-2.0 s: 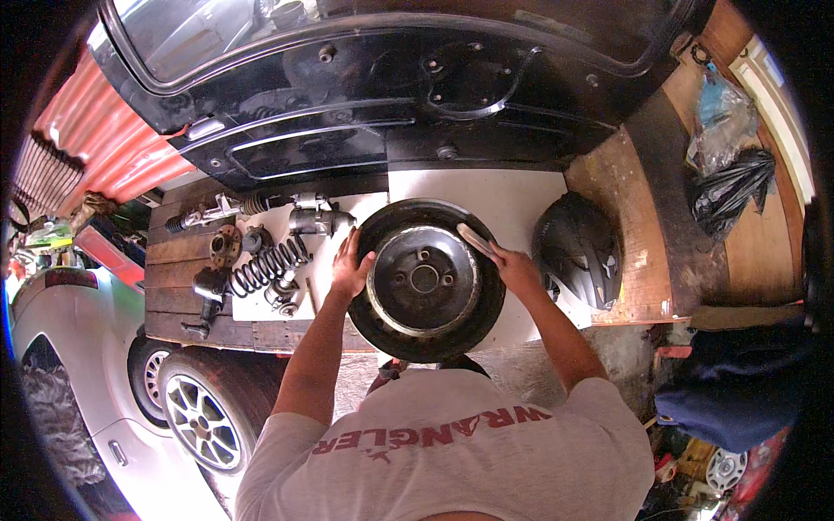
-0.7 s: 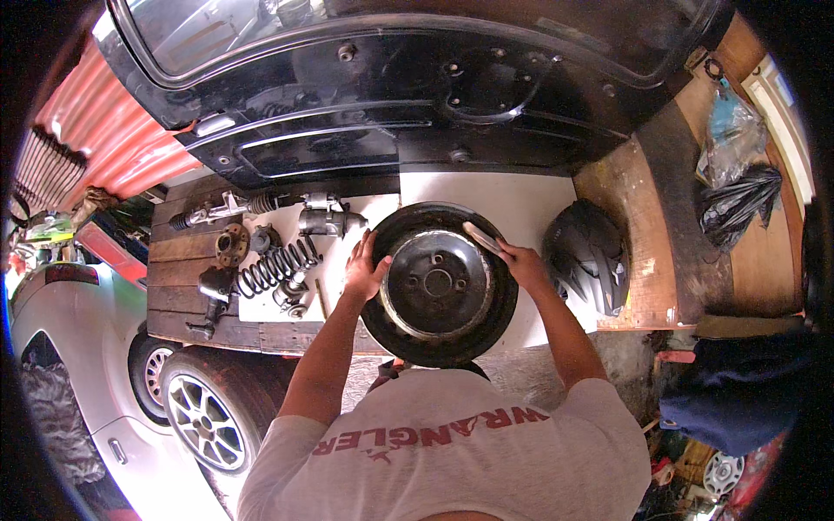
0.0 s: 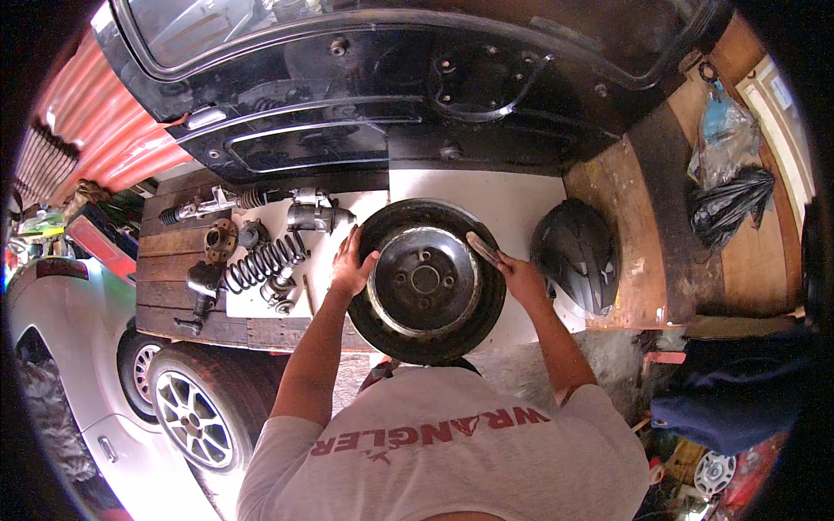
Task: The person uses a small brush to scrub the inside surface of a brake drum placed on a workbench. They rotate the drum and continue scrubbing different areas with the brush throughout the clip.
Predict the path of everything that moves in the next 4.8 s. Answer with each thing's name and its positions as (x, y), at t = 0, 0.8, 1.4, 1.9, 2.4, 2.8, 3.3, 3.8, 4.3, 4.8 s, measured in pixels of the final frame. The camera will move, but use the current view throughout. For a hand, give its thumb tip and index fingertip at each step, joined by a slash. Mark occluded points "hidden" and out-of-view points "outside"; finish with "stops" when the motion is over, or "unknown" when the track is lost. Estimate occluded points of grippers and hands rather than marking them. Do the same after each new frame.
small wooden-handled brush: (485, 250) (481, 241) (479, 244) (473, 240) (473, 232) (478, 240) (471, 229) (473, 241) (487, 267) (490, 272)
right hand: (498, 265)/(497, 251) (494, 265)/(497, 244) (492, 263)/(491, 243) (488, 261)/(488, 239) (494, 256)/(488, 234) (495, 264)/(494, 243) (482, 252)/(485, 232) (484, 262)/(487, 243) (494, 291)/(500, 273) (493, 294)/(502, 276)

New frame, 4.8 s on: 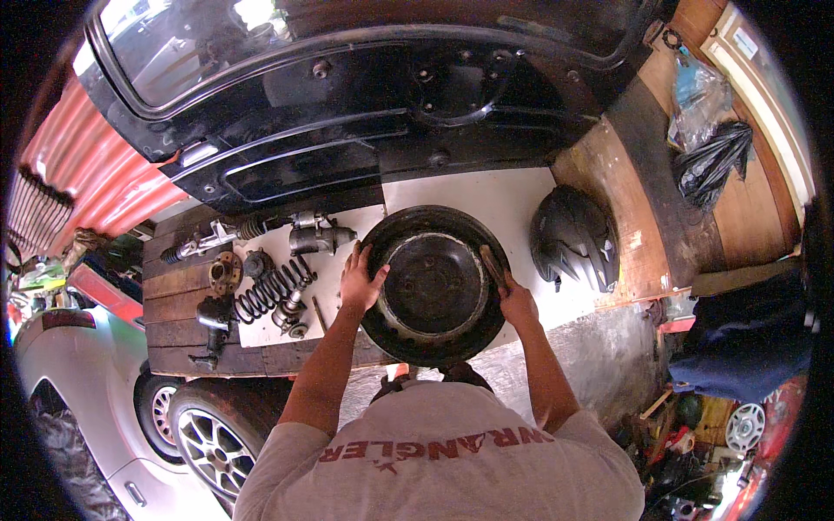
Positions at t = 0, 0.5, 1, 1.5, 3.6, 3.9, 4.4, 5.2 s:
small wooden-handled brush: (494, 268) (485, 254) (492, 260) (495, 279) (493, 275) (484, 257) (497, 286) (489, 320)
left hand: (388, 268)/(367, 244) (390, 268)/(370, 244) (385, 268)/(365, 244) (385, 275)/(359, 253) (381, 280)/(359, 257) (380, 276)/(357, 252) (384, 274)/(362, 250) (401, 301)/(385, 277)
right hand: (501, 290)/(506, 271) (494, 276)/(500, 258) (504, 286)/(506, 263) (503, 305)/(507, 282) (506, 296)/(508, 276) (498, 278)/(500, 258) (505, 306)/(511, 286) (488, 343)/(498, 324)

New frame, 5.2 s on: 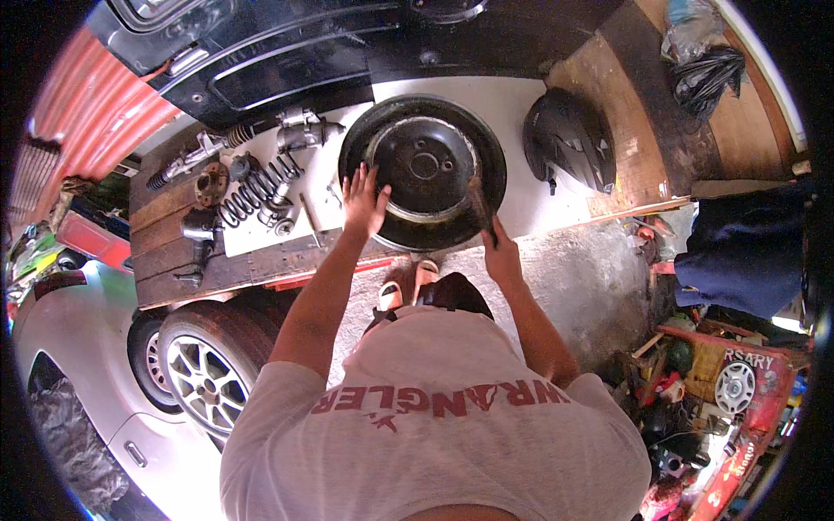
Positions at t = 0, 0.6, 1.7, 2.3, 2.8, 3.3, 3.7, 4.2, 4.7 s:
small wooden-handled brush: (482, 208) (450, 182) (435, 154) (420, 146) (419, 148) (412, 158) (410, 160) (416, 151) (438, 140)
left hand: (389, 188)/(373, 166) (367, 183)/(346, 169) (352, 179)/(330, 174) (355, 179)/(333, 173) unknown
right hand: (482, 232)/(491, 214) (473, 195)/(468, 175) (456, 169)/(449, 151) (443, 158)/(438, 141) (446, 158)/(435, 142) (434, 149)/(426, 139) (430, 149)/(421, 142) (434, 145)/(424, 138) (460, 137)/(453, 125)

